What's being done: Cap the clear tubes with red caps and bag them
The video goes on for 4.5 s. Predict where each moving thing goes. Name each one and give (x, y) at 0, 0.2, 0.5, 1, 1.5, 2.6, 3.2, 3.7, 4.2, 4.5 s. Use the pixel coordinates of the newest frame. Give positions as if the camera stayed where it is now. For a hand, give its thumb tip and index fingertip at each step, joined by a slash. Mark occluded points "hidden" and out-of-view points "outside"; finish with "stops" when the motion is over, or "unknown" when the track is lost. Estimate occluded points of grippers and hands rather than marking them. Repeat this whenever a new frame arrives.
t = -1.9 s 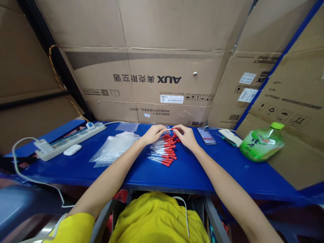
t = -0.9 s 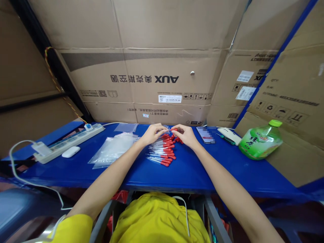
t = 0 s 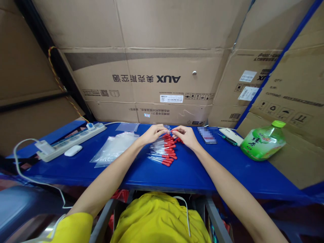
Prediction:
clear tube: hidden hidden hidden hidden hidden hidden hidden (160, 131) (164, 127) (166, 126)
left hand: (168, 131)/(169, 134) (168, 132)/(169, 135) (170, 131)/(171, 134) (169, 131)/(169, 131) (168, 132)/(168, 133) (160, 134)/(162, 133) (161, 134)/(161, 134) (162, 134)/(162, 135) (162, 130)/(166, 127) (166, 127)/(165, 129)
right hand: (173, 132)/(172, 131) (172, 133)/(172, 133) (171, 132)/(171, 132) (173, 131)/(173, 129) (175, 128)/(175, 128) (179, 132)/(179, 133) (180, 133)/(181, 132) (179, 132)/(178, 129) (175, 132)/(174, 130) (176, 129)/(174, 128)

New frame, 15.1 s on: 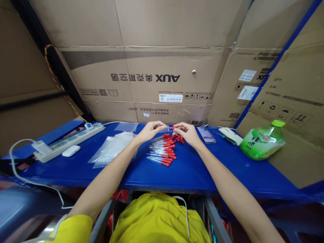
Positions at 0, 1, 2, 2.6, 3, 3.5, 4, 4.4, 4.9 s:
clear tube: (165, 128) (166, 129) (169, 129) (162, 136) hidden hidden hidden hidden hidden
red cap: (172, 128) (173, 130) (177, 128) (170, 134) hidden hidden hidden hidden hidden
clear tube: hidden hidden hidden hidden hidden hidden hidden (158, 126) (167, 125)
red cap: hidden hidden hidden hidden hidden (181, 134) (181, 134) (182, 132) (177, 126)
left hand: (166, 127)/(167, 129) (167, 128)/(166, 132) (166, 130)/(168, 131) (161, 132)/(162, 132) (161, 132)/(162, 131) (161, 133)/(160, 134) (159, 133)/(161, 131) (159, 128)/(160, 128) (168, 127)/(170, 128)
right hand: (174, 130)/(174, 128) (174, 131)/(175, 131) (176, 129)/(176, 128) (169, 134)/(168, 134) (180, 134)/(179, 131) (179, 137)/(180, 136) (180, 137)/(179, 135) (181, 134)/(181, 134) (176, 126)/(176, 126)

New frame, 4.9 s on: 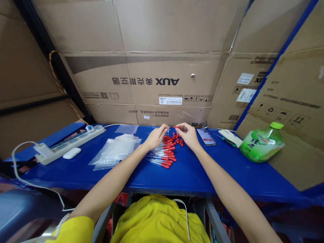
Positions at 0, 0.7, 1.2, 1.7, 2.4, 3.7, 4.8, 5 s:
red cap: (177, 128) (173, 128) (173, 131) (171, 134) (176, 130) (173, 133) stops
left hand: (167, 129)/(169, 130) (169, 128)/(171, 132) (171, 133)/(171, 136) (170, 135)/(170, 138) (169, 131)/(171, 132) (170, 133)/(172, 135) (168, 133)/(167, 139) (168, 134)/(167, 139)
right hand: (176, 128)/(176, 128) (172, 131)/(175, 131) (172, 133)/(174, 133) (171, 135)/(172, 136) (173, 131)/(175, 130) (172, 133)/(172, 132) stops

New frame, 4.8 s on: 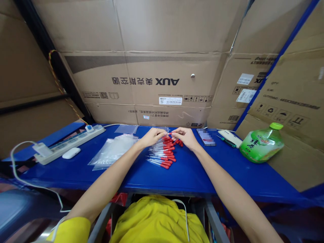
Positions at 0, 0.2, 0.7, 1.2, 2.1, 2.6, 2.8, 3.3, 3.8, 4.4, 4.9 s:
left hand: (168, 133)/(167, 139) (168, 134)/(167, 139) (169, 135)/(168, 140) (169, 135)/(168, 139) (168, 132)/(169, 136) (168, 133)/(167, 138) (168, 134)/(167, 139) (169, 132)/(170, 136) (164, 131)/(164, 134) (159, 137)/(161, 137) (155, 136)/(160, 134)
right hand: (172, 134)/(172, 134) (172, 135)/(172, 135) (171, 136)/(171, 136) (171, 135)/(172, 135) (173, 132)/(173, 130) (171, 134)/(172, 134) (171, 134)/(172, 134) (172, 131)/(173, 131) (169, 135)/(168, 134) (180, 135)/(179, 135) (178, 143)/(181, 140)

